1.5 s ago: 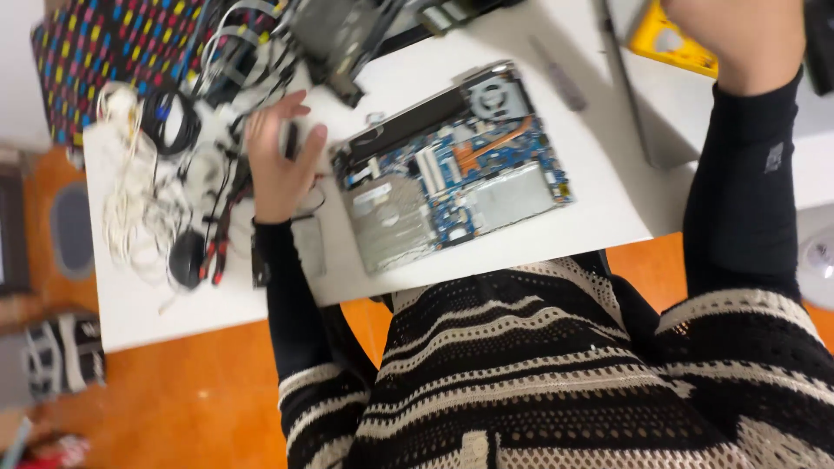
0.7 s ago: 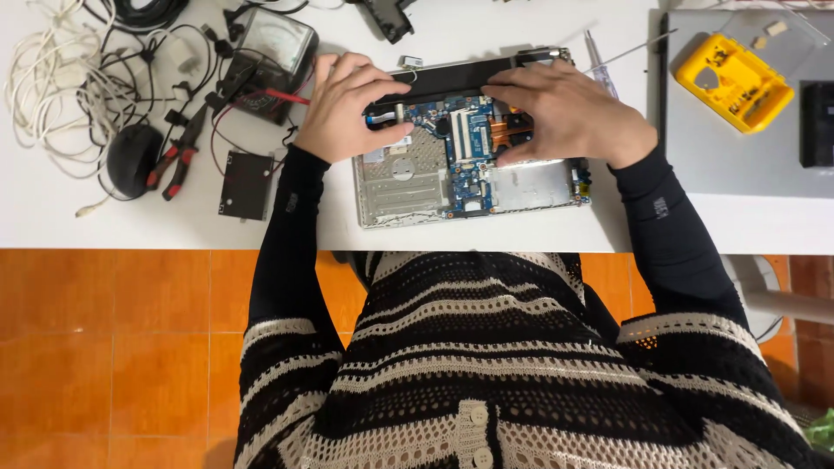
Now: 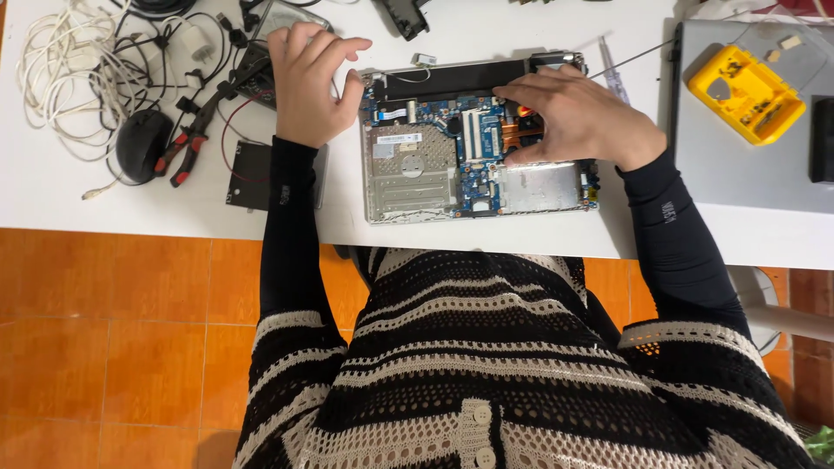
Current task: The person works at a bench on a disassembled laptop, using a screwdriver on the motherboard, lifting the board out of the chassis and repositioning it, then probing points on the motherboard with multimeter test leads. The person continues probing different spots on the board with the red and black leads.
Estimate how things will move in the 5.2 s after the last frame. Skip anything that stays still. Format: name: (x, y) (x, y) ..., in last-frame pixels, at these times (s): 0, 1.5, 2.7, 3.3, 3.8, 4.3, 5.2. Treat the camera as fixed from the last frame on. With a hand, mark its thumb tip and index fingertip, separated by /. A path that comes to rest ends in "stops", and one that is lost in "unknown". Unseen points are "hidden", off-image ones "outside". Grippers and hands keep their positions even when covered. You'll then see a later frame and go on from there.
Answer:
yellow-handled screwdriver: (597, 74) (675, 11) (626, 22) stops
left hand: (346, 74)/(365, 51) (437, 129)/(431, 94) (436, 132)/(428, 101) (436, 132)/(428, 100) (437, 133)/(427, 103) (441, 139)/(433, 104) (441, 145)/(439, 108)
right hand: (512, 169)/(502, 86) (671, 13)/(668, 0) (555, 124)/(576, 42) (555, 123)/(569, 46) (559, 122)/(562, 49) (560, 116)/(566, 43) (566, 127)/(574, 55)

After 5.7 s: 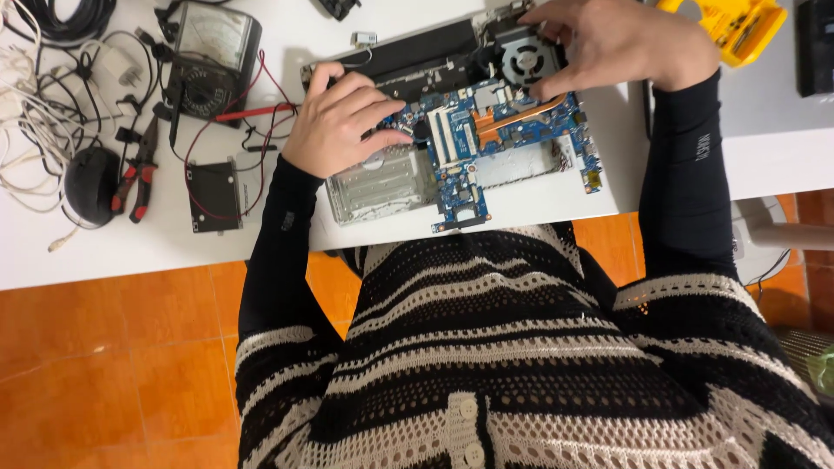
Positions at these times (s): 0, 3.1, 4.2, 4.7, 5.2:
blue laptop motherboard with fan: (472, 128) outside outside outside outside
left hand: (408, 145)/(397, 107) outside outside outside outside

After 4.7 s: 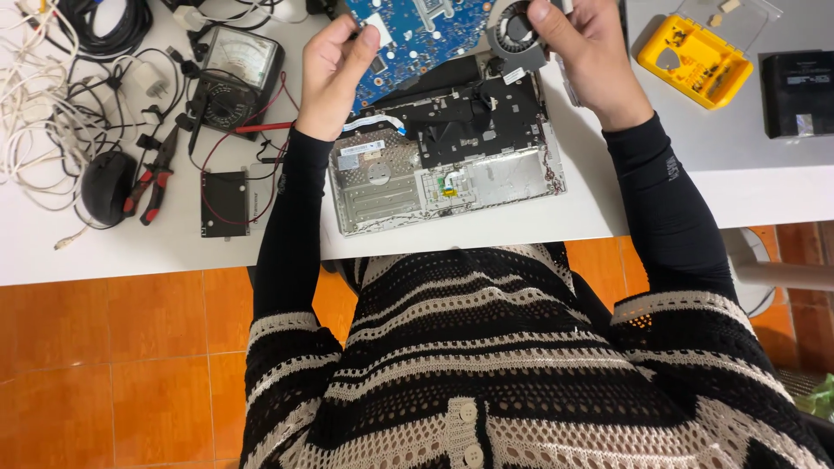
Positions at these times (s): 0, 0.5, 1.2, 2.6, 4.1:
blue laptop motherboard with fan: (427, 29) (435, 14) (428, 4) (426, 30) outside
left hand: (371, 34)/(387, 29) (376, 34)/(392, 18) (379, 32)/(382, 10) (343, 46)/(355, 72) (328, 18)/(352, 46)
right hand: (543, 19)/(528, 13) outside/(530, 6) (529, 3)/outside (522, 30)/(506, 16) (524, 24)/(515, 24)

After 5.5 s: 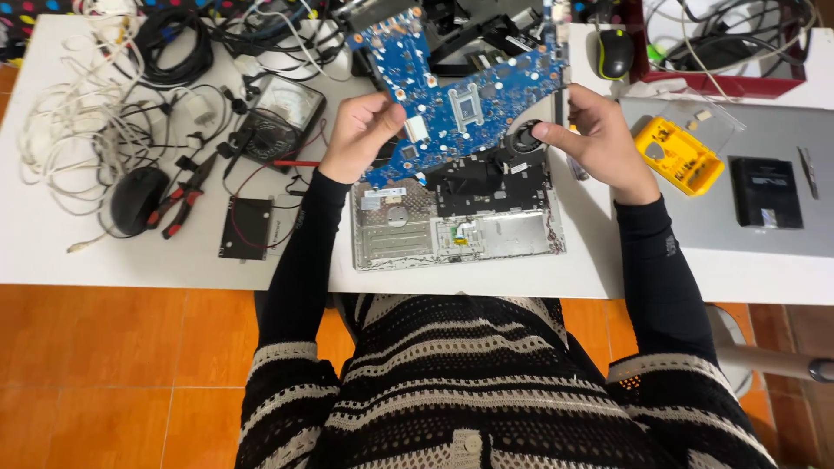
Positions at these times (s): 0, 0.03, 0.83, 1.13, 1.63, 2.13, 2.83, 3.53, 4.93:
blue laptop motherboard with fan: (463, 112) (461, 108) (437, 136) (439, 137) (410, 112) (413, 114) stops
left hand: (402, 112)/(414, 117) (402, 110)/(415, 114) (370, 109)/(393, 135) (364, 115)/(393, 132) (344, 106)/(384, 116) (347, 113)/(377, 131) (356, 112)/(377, 138) (353, 111)/(379, 130) (350, 112)/(384, 130)
right hand: (537, 131)/(537, 104) (536, 132)/(536, 106) (539, 157)/(527, 164) (547, 142)/(531, 152) (580, 122)/(573, 117) (529, 157)/(517, 133) (508, 167)/(503, 144) (514, 159)/(514, 143) (511, 166)/(510, 146)

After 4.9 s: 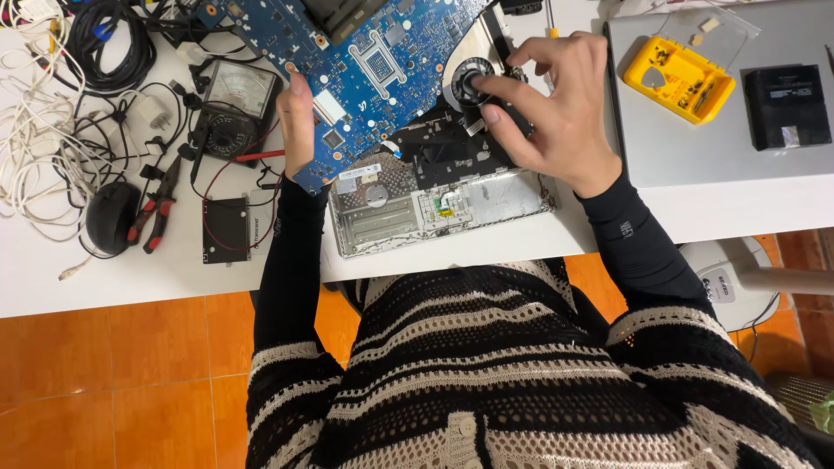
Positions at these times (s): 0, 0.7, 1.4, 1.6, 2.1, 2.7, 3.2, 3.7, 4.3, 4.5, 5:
blue laptop motherboard with fan: (375, 69) (378, 69) (376, 69) (372, 71) (399, 81) (382, 89) (381, 83) (381, 78) (374, 81) stops
left hand: (293, 80)/(343, 91) (295, 79)/(345, 83) (291, 81)/(347, 76) (289, 81)/(336, 61) (322, 69)/(369, 61) (293, 80)/(340, 71) (320, 116)/(309, 64) (321, 125)/(300, 63) (289, 103)/(296, 53) (283, 94)/(304, 54) (287, 85)/(317, 55)
right hand: (490, 113)/(485, 89) (504, 103)/(502, 87) (507, 101)/(500, 79) (510, 107)/(508, 95) (545, 108)/(519, 85) (498, 186)/(501, 105) (492, 169)/(502, 107) (490, 166)/(502, 104) (490, 165)/(505, 92) stops

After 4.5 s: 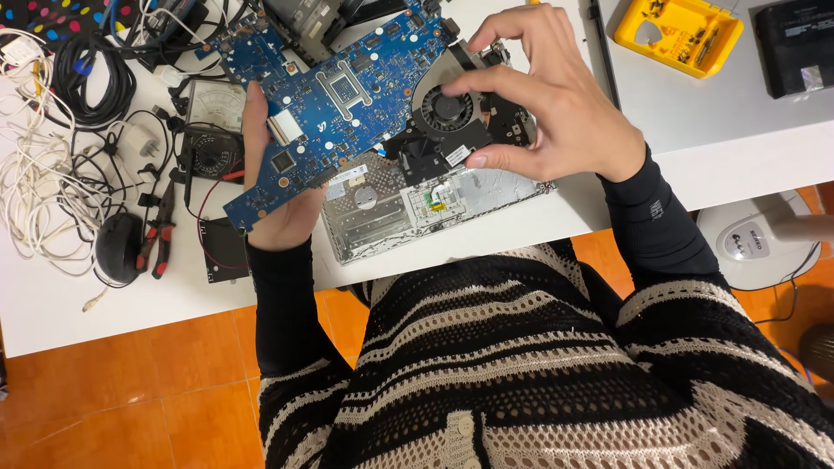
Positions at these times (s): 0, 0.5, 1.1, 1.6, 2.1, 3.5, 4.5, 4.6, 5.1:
blue laptop motherboard with fan: (341, 94) (342, 95) (339, 94) (348, 95) (352, 95) (357, 101) (351, 98) (348, 94) (370, 107)
left hand: (247, 123)/(266, 76) (249, 113)/(279, 75) (257, 104)/(287, 79) (253, 119)/(283, 75) (277, 148)/(266, 95) (286, 154)/(267, 102) (261, 128)/(295, 85) (256, 123)/(297, 87) (284, 135)/(326, 121)
right hand: (470, 172)/(465, 92) (470, 169)/(468, 93) (461, 157)/(482, 89) (495, 151)/(460, 108) (517, 129)/(479, 119) (516, 128)/(481, 112) (523, 95)/(504, 69) (518, 57)/(518, 22) (500, 66)/(486, 66)

